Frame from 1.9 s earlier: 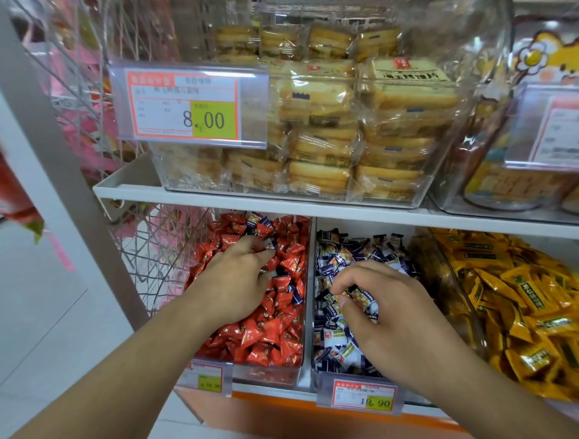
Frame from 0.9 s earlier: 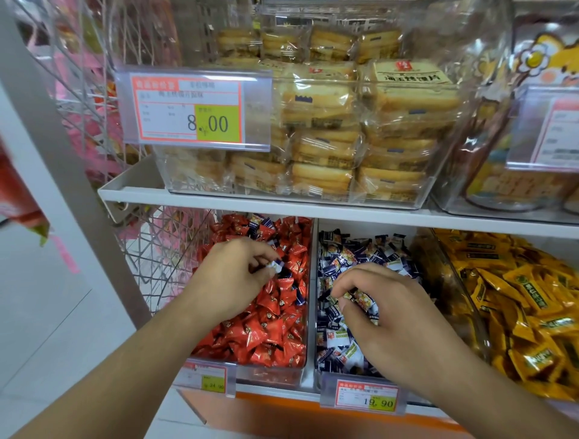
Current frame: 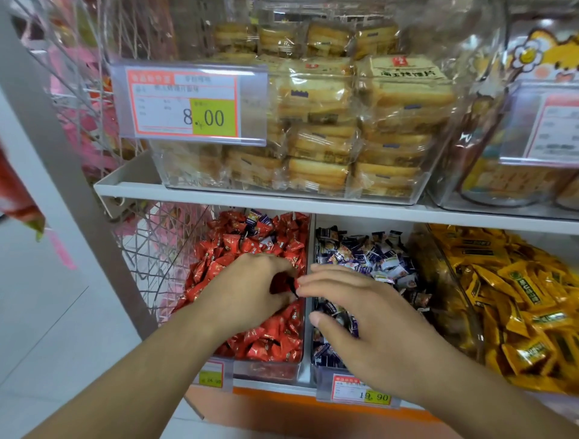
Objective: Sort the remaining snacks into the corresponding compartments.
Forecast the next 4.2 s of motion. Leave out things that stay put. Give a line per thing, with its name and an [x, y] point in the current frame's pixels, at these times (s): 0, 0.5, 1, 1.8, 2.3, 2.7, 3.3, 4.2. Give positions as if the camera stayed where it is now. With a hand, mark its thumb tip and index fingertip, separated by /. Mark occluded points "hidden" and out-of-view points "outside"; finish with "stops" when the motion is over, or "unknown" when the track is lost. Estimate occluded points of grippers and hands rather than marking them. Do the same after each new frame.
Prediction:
blue and white wrapped candy: [294, 291] [294, 291] [288, 294] [289, 292] [278, 260] [348, 271] hidden hidden
left hand: [295, 294]/[300, 274] [254, 269]/[265, 267] [283, 286]/[292, 273] [292, 288]/[294, 283] [273, 249]/[274, 239] [326, 267]/[327, 253] [289, 282]/[297, 271] [284, 285]/[297, 269]
right hand: [312, 308]/[292, 284] [317, 306]/[296, 287] [317, 309]/[295, 289] [313, 312]/[293, 291] [315, 306]/[298, 278] [328, 275]/[328, 254] [318, 298]/[298, 260] [310, 313]/[290, 280]

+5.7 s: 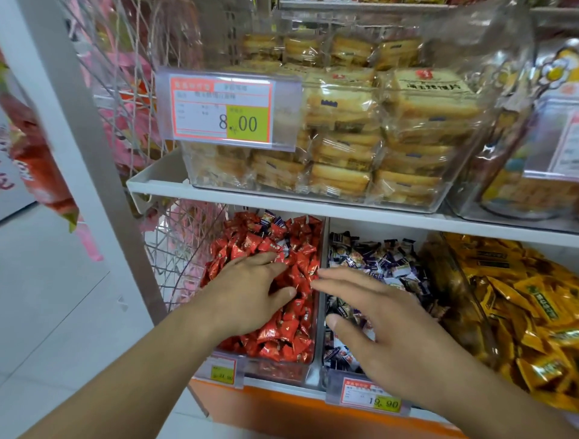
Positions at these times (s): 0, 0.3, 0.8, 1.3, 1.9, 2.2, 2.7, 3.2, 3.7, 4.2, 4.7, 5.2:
blue and white wrapped candy: [271, 219] [273, 221] [277, 223] [279, 227] [282, 232] [279, 231] [278, 226] [341, 285] hidden hidden hidden hidden
blue and white wrapped candy: [282, 245] [282, 245] [282, 245] [282, 245] [282, 245] [282, 245] [282, 245] [286, 248] [290, 251] [332, 269] [379, 285] hidden
left hand: [296, 286]/[290, 254] [280, 238]/[286, 228] [289, 234]/[289, 218] [277, 228]/[279, 226] [283, 234]/[281, 227] [281, 231]/[282, 224] [285, 231]/[284, 225] [339, 294]/[333, 275] [292, 255]/[291, 244] [336, 281]/[332, 261] [276, 267]/[280, 243] [262, 259]/[257, 247]
right hand: [327, 311]/[307, 271] [326, 308]/[305, 284] [326, 308]/[306, 289] [325, 308]/[307, 289] [326, 311]/[307, 287] [326, 313]/[307, 286] [326, 312]/[309, 286] [349, 290]/[342, 285] [357, 295]/[346, 274] [347, 288]/[343, 262] [362, 284]/[350, 268] [301, 292]/[291, 268]

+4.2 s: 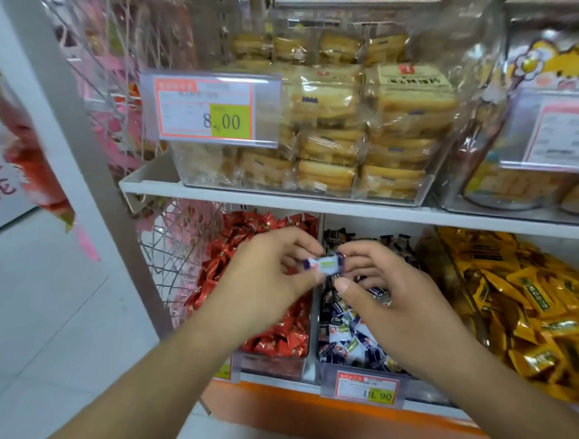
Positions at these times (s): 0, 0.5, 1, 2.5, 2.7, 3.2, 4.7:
blue and white wrapped candy: [324, 264] [371, 279] hidden hidden hidden hidden hidden
blue and white wrapped candy: hidden hidden [254, 238] [312, 257] [345, 265] hidden hidden
left hand: [328, 276]/[324, 257] [270, 264]/[274, 240] [257, 257]/[252, 245] [306, 259]/[306, 240] [332, 278]/[331, 256] [341, 262]/[350, 248] [268, 238]/[259, 229]
right hand: [338, 282]/[334, 257] [354, 279]/[343, 263] [294, 287]/[285, 265] [328, 270]/[325, 231] [341, 275]/[341, 268] [375, 267]/[371, 236] [325, 294]/[312, 272]

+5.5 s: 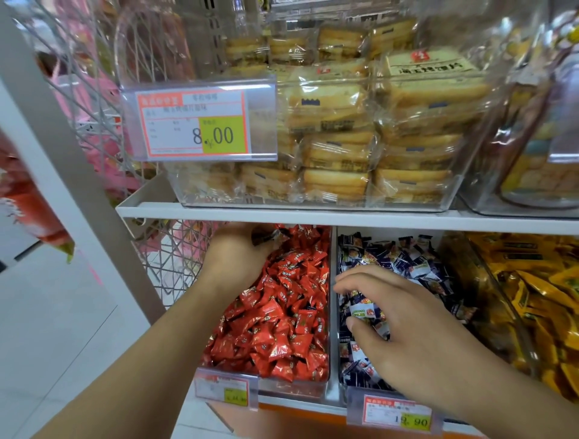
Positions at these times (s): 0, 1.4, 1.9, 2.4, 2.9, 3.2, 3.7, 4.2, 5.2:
blue and white wrapped candy: [267, 235] [424, 294] hidden hidden hidden hidden hidden hidden hidden
blue and white wrapped candy: hidden hidden [273, 279] [344, 293] hidden hidden hidden hidden hidden
left hand: [279, 237]/[270, 228] [292, 261]/[289, 250] [276, 284]/[278, 270] [344, 302]/[349, 286] [302, 275]/[302, 242] [288, 282]/[286, 263] [290, 262]/[291, 257] [288, 254]/[284, 255] [281, 244]/[281, 246]
right hand: [346, 313]/[329, 288] [396, 287]/[380, 274] [365, 308]/[350, 292] [358, 297]/[353, 285] [338, 317]/[320, 260] [330, 338]/[302, 306] [327, 340]/[301, 306] [328, 342]/[302, 315] [327, 343]/[304, 320]

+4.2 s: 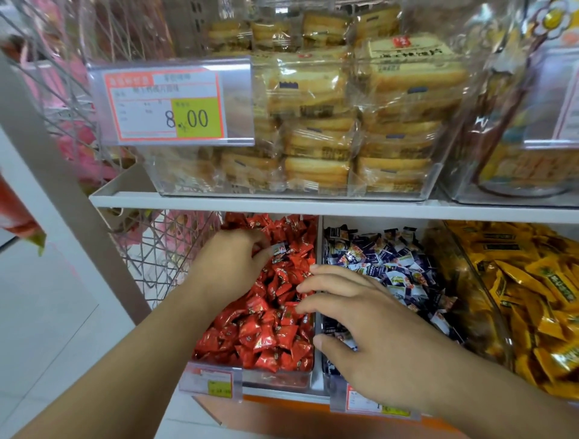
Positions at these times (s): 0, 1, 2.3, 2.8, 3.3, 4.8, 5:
blue and white wrapped candy: [278, 249] [275, 249] [275, 245] [309, 253] [369, 268] hidden hidden
handful of red wrapped candies: hidden hidden hidden hidden hidden [280, 283] [280, 298]
left hand: [274, 247]/[270, 247] [267, 236]/[267, 238] [278, 244]/[282, 237] [282, 249]/[286, 239] [360, 272]/[360, 265] [296, 303]/[302, 260] [287, 324]/[299, 277]
right hand: [312, 332]/[286, 306] [310, 333]/[288, 311] [317, 307]/[303, 274] [325, 322]/[308, 279] [359, 289]/[372, 259] [332, 330]/[299, 287] [334, 332]/[301, 288]

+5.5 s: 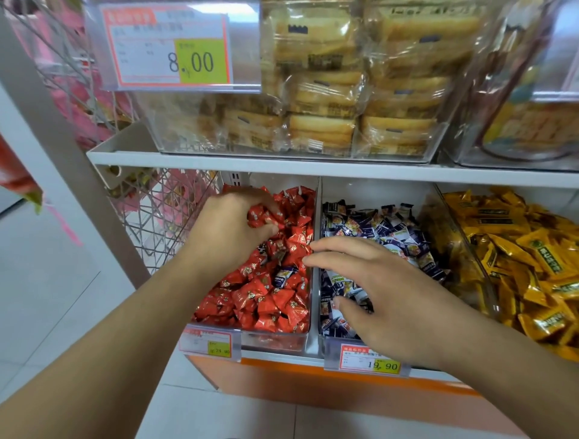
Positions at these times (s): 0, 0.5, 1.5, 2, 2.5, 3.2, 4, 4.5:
blue and white wrapped candy: [284, 277] [300, 269] [339, 249] hidden hidden hidden hidden hidden
handful of red wrapped candies: hidden hidden [283, 297] [276, 299] [276, 251] hidden hidden hidden
left hand: [279, 226]/[280, 210] [290, 272]/[300, 259] [320, 239]/[322, 238] [292, 321]/[309, 285] [286, 261]/[290, 248] [295, 311]/[309, 266] [259, 199]/[263, 193] [294, 277]/[303, 274]
right hand: [333, 295]/[300, 255] [334, 297]/[300, 257] [332, 258]/[331, 243] [320, 283]/[302, 255] [324, 286]/[300, 269] [333, 284]/[300, 267] stops

